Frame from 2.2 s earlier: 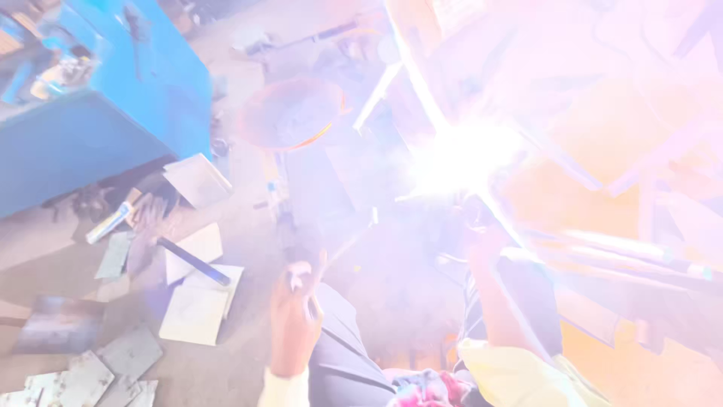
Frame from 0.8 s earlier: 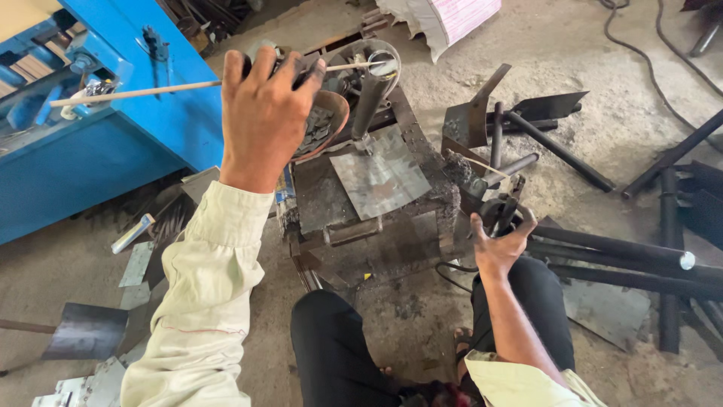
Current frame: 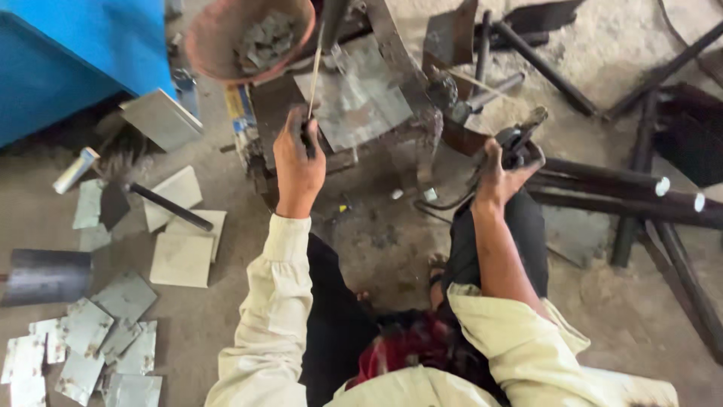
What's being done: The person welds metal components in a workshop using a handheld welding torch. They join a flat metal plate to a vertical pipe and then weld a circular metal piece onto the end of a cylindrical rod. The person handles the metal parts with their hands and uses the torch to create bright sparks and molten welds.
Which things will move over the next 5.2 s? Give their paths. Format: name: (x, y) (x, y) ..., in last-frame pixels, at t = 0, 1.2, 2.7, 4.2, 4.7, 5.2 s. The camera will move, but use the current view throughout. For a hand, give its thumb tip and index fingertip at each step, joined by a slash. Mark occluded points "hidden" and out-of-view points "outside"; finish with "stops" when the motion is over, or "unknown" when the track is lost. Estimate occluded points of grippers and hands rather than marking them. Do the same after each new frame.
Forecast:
welding electrode holder: (514, 140) hidden (624, 285) (500, 185) (509, 183) (512, 187)
thin loose welding rod: (313, 96) hidden hidden outside (372, 67) (371, 72)
small round metal disc: (396, 194) hidden hidden (380, 36) (388, 41) (396, 37)
left hand: (313, 119)/(312, 106) (392, 223)/(392, 211) (379, 236)/(374, 234) (376, 24)/(351, 18) (403, 70)/(384, 18) (402, 63)/(389, 27)
right hand: (495, 141)/(526, 139) (659, 268)/(631, 266) (609, 246)/(600, 242) (482, 183)/(514, 181) (493, 183)/(517, 176) (496, 185)/(519, 180)

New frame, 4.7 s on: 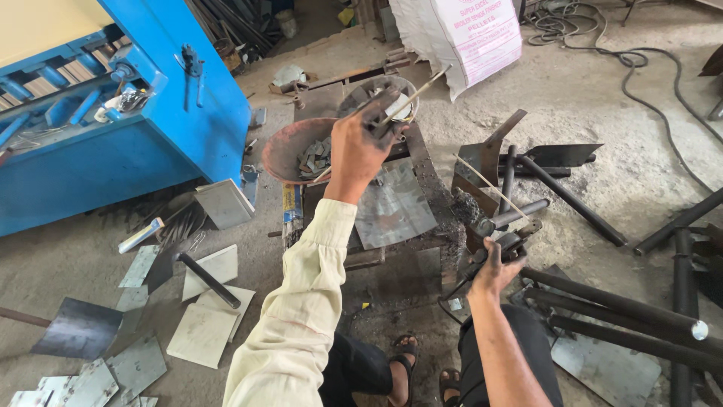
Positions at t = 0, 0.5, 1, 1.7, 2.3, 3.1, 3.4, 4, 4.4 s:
welding electrode holder: (505, 243) (508, 247) (503, 248) (500, 247) (503, 246) (504, 244) (510, 245) (518, 202) (451, 138)
thin loose welding rod: (385, 121) (385, 125) (350, 142) (383, 116) (388, 131) (380, 121) (377, 122) (390, 130) (381, 133)
small round metal disc: (398, 106) (403, 105) (408, 103) (416, 101) (405, 114) (400, 112) (403, 114) (407, 120) (404, 120)
left hand: (406, 124)/(396, 93) (406, 121)/(400, 99) (408, 118)/(410, 96) (421, 118)/(403, 80) (417, 127)/(401, 96) (413, 124)/(393, 94) (413, 130)/(398, 101) (413, 132)/(396, 113) (410, 134)/(393, 116)
right hand: (489, 240)/(514, 240) (492, 243)/(515, 243) (488, 242)/(511, 243) (483, 246)/(509, 245) (485, 246)/(506, 243) (483, 248)/(518, 250) (488, 249)/(511, 244) (461, 208)/(524, 176) (442, 145)/(454, 129)

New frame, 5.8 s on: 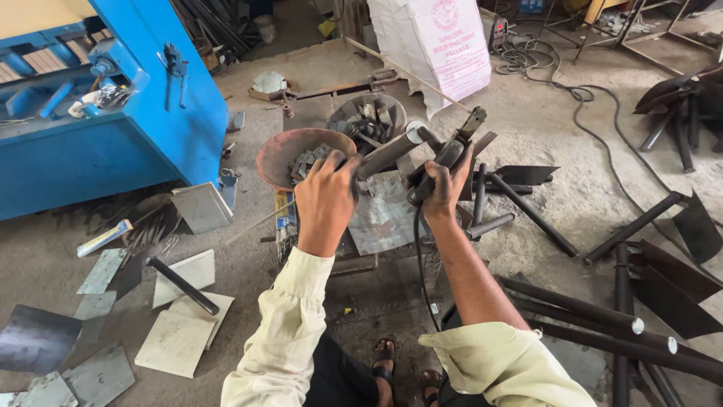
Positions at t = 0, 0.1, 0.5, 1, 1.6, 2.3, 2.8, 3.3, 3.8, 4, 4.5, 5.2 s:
welding electrode holder: (450, 154) (449, 154) (453, 153) (451, 155) (471, 182) (510, 256) (510, 268) (510, 258) (512, 263) (514, 264) (519, 286) (559, 323)
thin loose welding rod: (305, 197) (306, 195) (309, 191) (344, 160) (386, 123) (370, 133) (376, 150) (389, 138) (383, 171) (400, 213) (411, 161) (374, 158)
small round metal disc: (415, 132) (415, 132) (415, 132) (415, 132) (409, 134) (397, 141) (390, 146) (403, 145) (394, 147) (393, 147) (389, 145) (384, 143)
left hand: (347, 180)/(357, 158) (344, 180)/(359, 156) (353, 175)/(364, 155) (348, 157)/(347, 150) (404, 137)/(400, 118) (409, 153)/(403, 124) (405, 153)/(400, 129) (416, 151)/(413, 130) (387, 163)/(402, 146) (400, 210)/(423, 190) (413, 150)/(428, 128) (391, 158)/(394, 144)
right hand: (432, 166)/(464, 136) (433, 166)/(464, 136) (437, 167)/(471, 135) (435, 172)/(460, 140) (472, 191)/(460, 168) (516, 261)/(505, 246) (517, 271)/(507, 251) (514, 269)/(498, 233) (513, 275)/(502, 253) (516, 276)/(505, 252) (527, 291)/(515, 272) (571, 325)/(559, 305)

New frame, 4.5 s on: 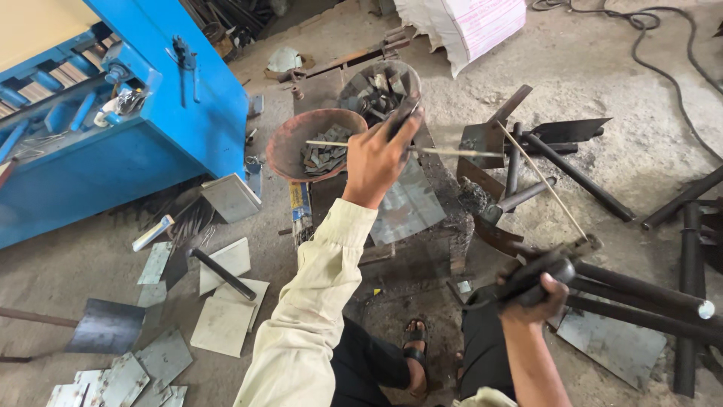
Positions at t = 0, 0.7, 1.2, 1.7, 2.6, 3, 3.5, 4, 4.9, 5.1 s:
welding electrode holder: (540, 272) (588, 308) (563, 311) (560, 315) (573, 331) (572, 347) hidden hidden hidden hidden
thin loose welding rod: (404, 149) (363, 150) (385, 142) (394, 124) (398, 110) (349, 88) (373, 97) (378, 124) (335, 132) (328, 129)
small round metal disc: (381, 131) (375, 130) (404, 118) (412, 115) (413, 113) (391, 116) (391, 111) (383, 116) (385, 110) (382, 109)
left hand: (407, 136)/(420, 111) (383, 147)/(383, 133) (409, 136)/(413, 120) (417, 131)/(403, 75) (419, 134)/(417, 71) (402, 130)/(374, 85) (399, 128)/(371, 107) (387, 134)/(384, 100) (376, 154)/(336, 108) (330, 141)/(331, 125)
right hand: (548, 278)/(535, 256) (601, 310)/(588, 287) (574, 315)/(558, 297) (572, 318)/(562, 295) (588, 326)/(572, 311) (576, 328)/(589, 336) (480, 188)/(492, 166) (381, 135)/(395, 119) (385, 130)/(390, 115) (382, 127)/(386, 114)

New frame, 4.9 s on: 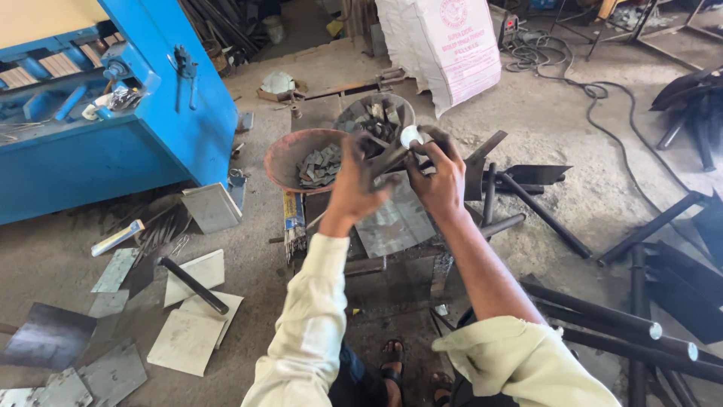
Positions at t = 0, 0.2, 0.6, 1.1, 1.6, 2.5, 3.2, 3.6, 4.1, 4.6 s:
welding electrode holder: hidden hidden hidden hidden (559, 356) (554, 278) (490, 259) (491, 260) (512, 267) (502, 269)
thin loose welding rod: (361, 153) (356, 149) (317, 182) (309, 185) (309, 180) (305, 185) (316, 176) stops
left hand: (398, 177)/(365, 131) (355, 160)/(359, 145) (341, 178)/(362, 147) (342, 177)/(360, 159) (350, 168)/(360, 158) (344, 178)/(362, 156) stops
right hand: (409, 156)/(415, 142) (406, 152)/(412, 140) (405, 152)/(412, 145) (403, 155)/(410, 144) (576, 320)/(586, 333) (572, 277)/(555, 268) (465, 273)/(508, 252) (467, 270)/(510, 252) (473, 278)/(517, 261) (457, 284)/(512, 260)

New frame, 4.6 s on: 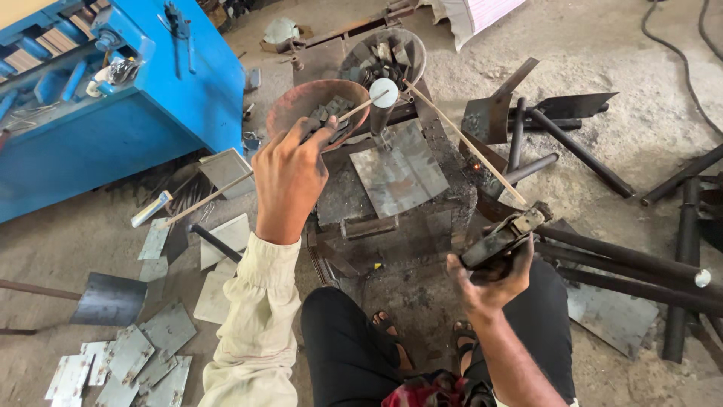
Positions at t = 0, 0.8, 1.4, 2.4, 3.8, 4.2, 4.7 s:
welding electrode holder: (505, 236) (507, 242) (498, 233) (499, 230) (410, 264) (399, 259) (401, 262)
thin loose welding rod: (278, 157) (278, 159) (276, 160) (260, 180) (298, 201) stops
left hand: (315, 148)/(332, 121) (315, 150)/(333, 124) (312, 154)/(334, 129) (313, 153)/(332, 128) (332, 171)/(333, 138) stops
right hand: (454, 257)/(517, 225) (457, 258)/(516, 232) (446, 256)/(490, 233) (452, 251)/(498, 225) (402, 273)/(420, 249) (395, 272)/(408, 245) (398, 272)/(411, 248)

